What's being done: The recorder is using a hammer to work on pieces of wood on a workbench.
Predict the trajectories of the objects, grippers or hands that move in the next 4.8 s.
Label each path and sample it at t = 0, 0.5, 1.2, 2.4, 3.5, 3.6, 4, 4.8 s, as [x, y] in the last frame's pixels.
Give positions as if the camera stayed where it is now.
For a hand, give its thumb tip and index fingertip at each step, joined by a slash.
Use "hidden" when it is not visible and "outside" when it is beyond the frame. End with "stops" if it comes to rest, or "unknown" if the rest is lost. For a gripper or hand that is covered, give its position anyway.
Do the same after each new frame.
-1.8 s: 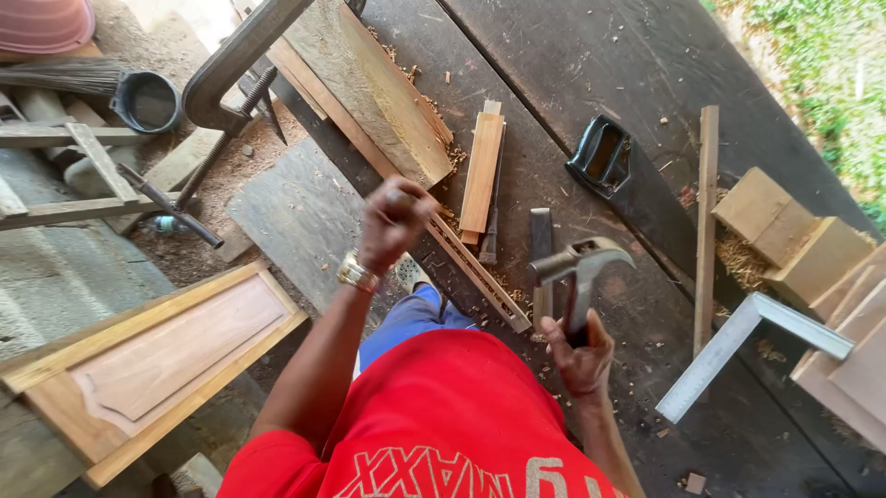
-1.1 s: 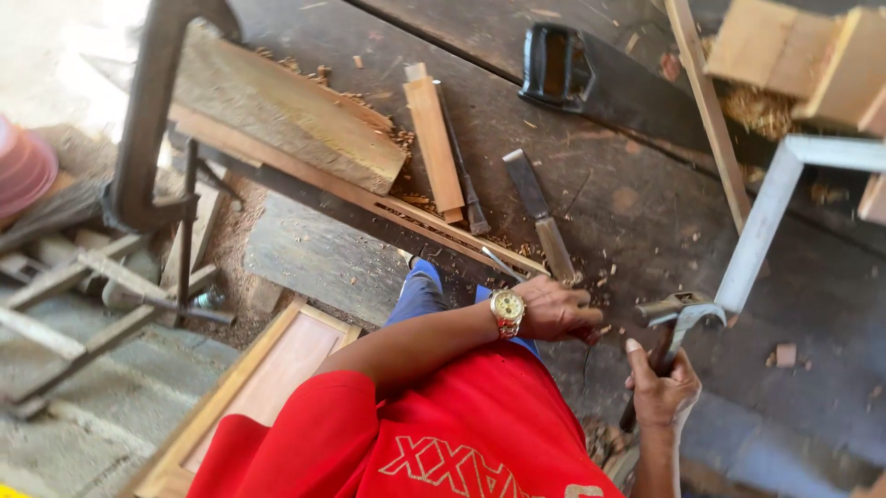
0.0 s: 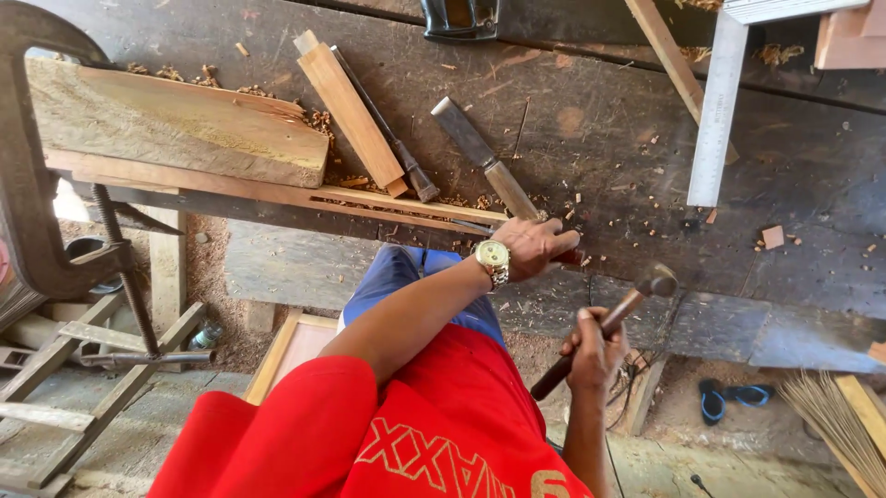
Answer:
claw hammer: [613, 320] [549, 295] [536, 294] [571, 317] [498, 282] [504, 285] [491, 284] [507, 272]
narrow chisel with reddish-brown handle: [523, 245] [490, 237] [478, 234] [468, 232] [430, 219] [432, 215] [433, 215] [289, 266]
left hand: [561, 251]/[570, 239] [530, 255]/[536, 235] [522, 242]/[529, 230] [527, 264]/[525, 246] [473, 234]/[483, 223] [473, 233]/[485, 220] [465, 212]/[467, 211] [320, 247]/[314, 206]
right hand: [584, 314]/[588, 314] [525, 308]/[529, 304] [514, 308]/[519, 304] [540, 314]/[546, 311] [476, 297]/[480, 293] [483, 296]/[485, 289] [469, 297]/[475, 292] [480, 291]/[487, 286]

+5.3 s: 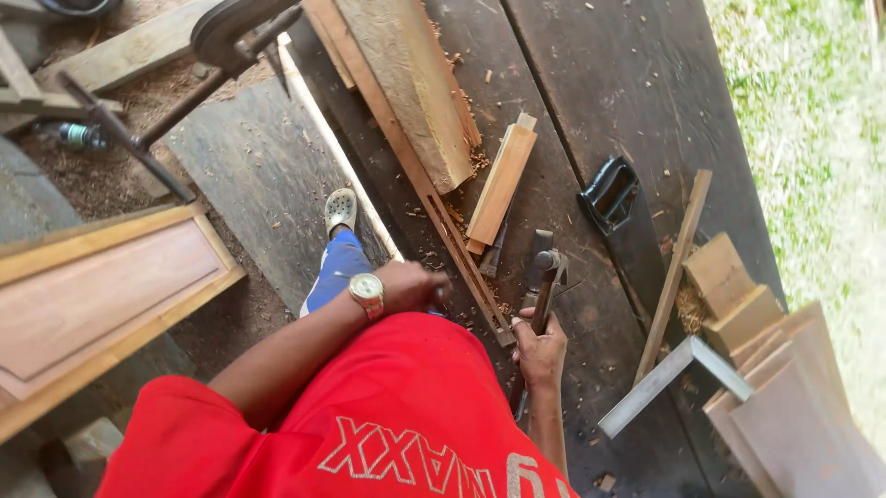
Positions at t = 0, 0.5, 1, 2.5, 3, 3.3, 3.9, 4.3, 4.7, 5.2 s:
claw hammer: [541, 307] [508, 311] [500, 319] [505, 324] [552, 276] [596, 187] [460, 207] [801, 199] [463, 209] [766, 218]
narrow chisel with reddish-brown handle: [422, 292] [368, 173] [387, 169] [389, 171] [390, 166] [414, 171] [421, 173] stops
left hand: [430, 305]/[437, 301] [396, 174]/[382, 153] [414, 161]/[408, 151] [419, 149]/[409, 161] [415, 142]/[409, 153] [445, 150]/[431, 159] [452, 157]/[443, 160] [450, 160]/[434, 171] [448, 164]/[446, 156] [450, 166]/[437, 180]
right hand: [516, 319]/[522, 315] [500, 333]/[513, 310] [495, 350]/[506, 313] [501, 358]/[511, 338] [525, 313]/[544, 292] [550, 259]/[579, 210] [497, 227]/[493, 215] [641, 182]/[657, 191] [482, 260]/[478, 210] [618, 180]/[818, 84]

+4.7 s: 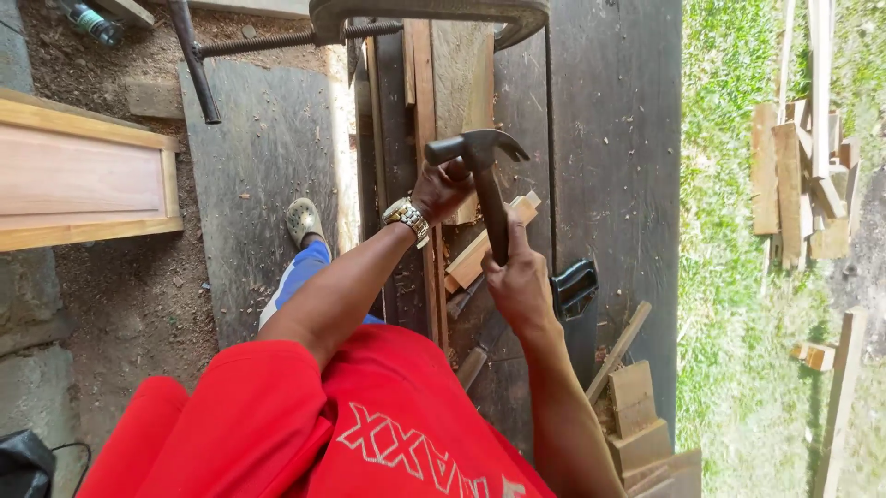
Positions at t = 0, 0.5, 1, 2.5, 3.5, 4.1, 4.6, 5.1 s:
claw hammer: [491, 208] [808, 222] [479, 235] [531, 283] [874, 249] [539, 176] [544, 184] [706, 139]
narrow chisel with reddish-brown handle: [451, 174] [453, 172] hidden [432, 135] [456, 156] [456, 157] [459, 162] [451, 162]
left hand: [484, 169]/[483, 162] [485, 171]/[466, 180] [477, 199]/[470, 200] [466, 122]/[457, 136] [490, 151]/[468, 154] [488, 153]/[469, 154] [489, 156]/[471, 159] [484, 159]/[464, 160]
right hand: [492, 257]/[503, 212] [716, 177]/[855, 149] [468, 283]/[496, 234] [498, 315]/[535, 282] outside/[831, 229] [522, 237]/[561, 172] [525, 243]/[533, 215] [584, 199]/[693, 134]

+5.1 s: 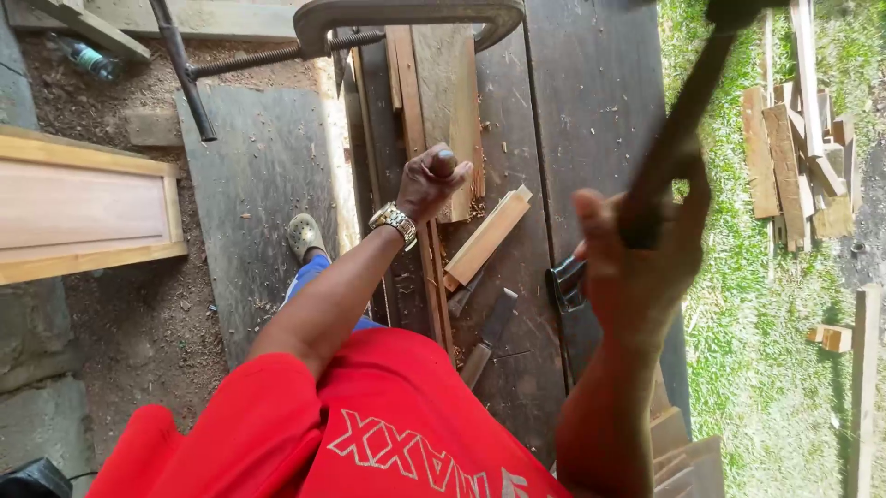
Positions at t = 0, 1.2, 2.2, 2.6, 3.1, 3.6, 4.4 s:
claw hammer: [674, 138] [531, 281] [526, 275] [525, 272] [593, 205] [598, 168] [655, 193]
narrow chisel with reddish-brown handle: [438, 172] [409, 124] [422, 131] [432, 144] [446, 160] [453, 166] [455, 172]
left hand: [470, 167]/[450, 169] [438, 105]/[425, 118] [456, 119]/[444, 128] [468, 137]/[452, 144] [477, 151]/[459, 159] [480, 158]/[461, 163] [486, 167]/[465, 171]
right hand: [564, 201]/[662, 134] [499, 310]/[515, 302] [494, 309]/[509, 301] [495, 305]/[513, 293] [548, 260]/[579, 247] [554, 224]/[585, 196] [584, 228]/[592, 226]

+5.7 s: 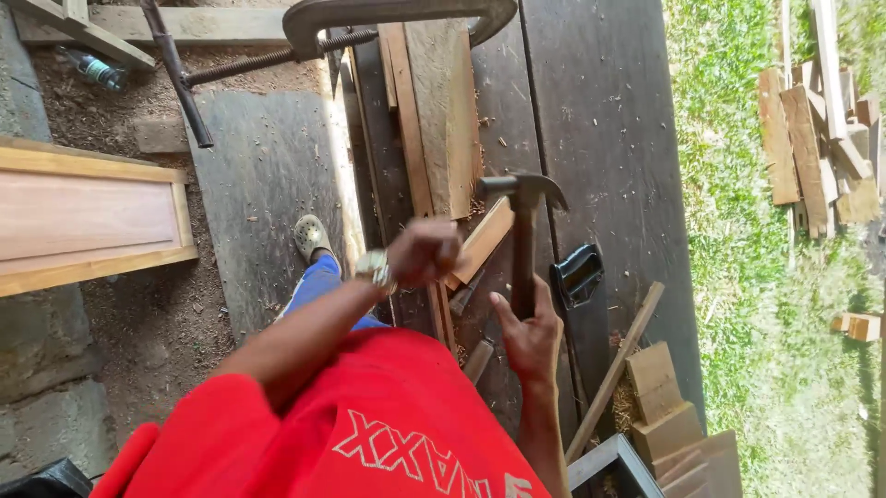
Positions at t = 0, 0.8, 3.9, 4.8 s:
claw hammer: [523, 253] [521, 310] outside outside
narrow chisel with reddish-brown handle: [443, 255] [383, 223] hidden [343, 416]
left hand: [458, 251]/[435, 255] [380, 209]/[418, 184] unknown
right hand: [495, 296]/[522, 274] [491, 333]/[511, 323] outside outside

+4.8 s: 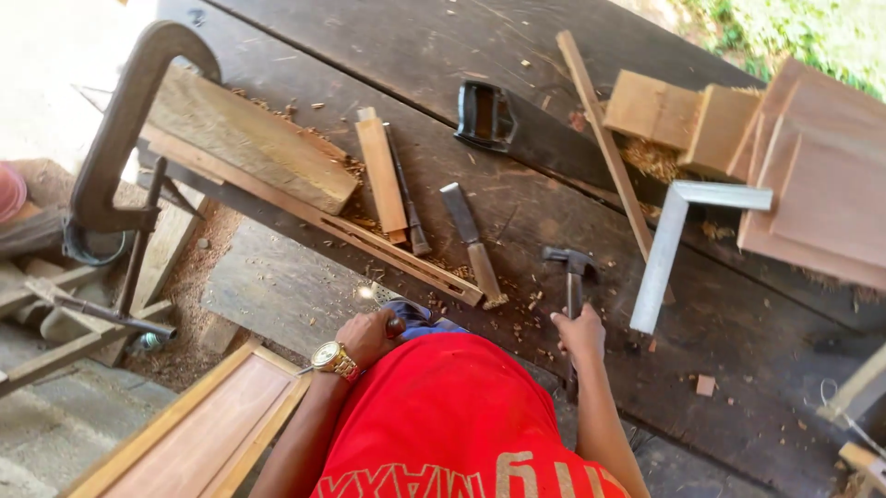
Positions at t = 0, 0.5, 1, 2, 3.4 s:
claw hammer: [573, 296] [506, 251] [487, 220] [437, 250] [588, 313]
narrow chisel with reddish-brown handle: [353, 344] [317, 370] [286, 396] [253, 310] [374, 323]
left hand: [400, 335]/[393, 327] [356, 353]/[351, 345] [319, 373]/[316, 364] [271, 298]/[260, 306] [393, 326]/[396, 314]
right hand: [552, 313]/[568, 316] [492, 273]/[509, 263] [479, 248]/[496, 239] [423, 269]/[438, 264] [563, 323]/[584, 327]

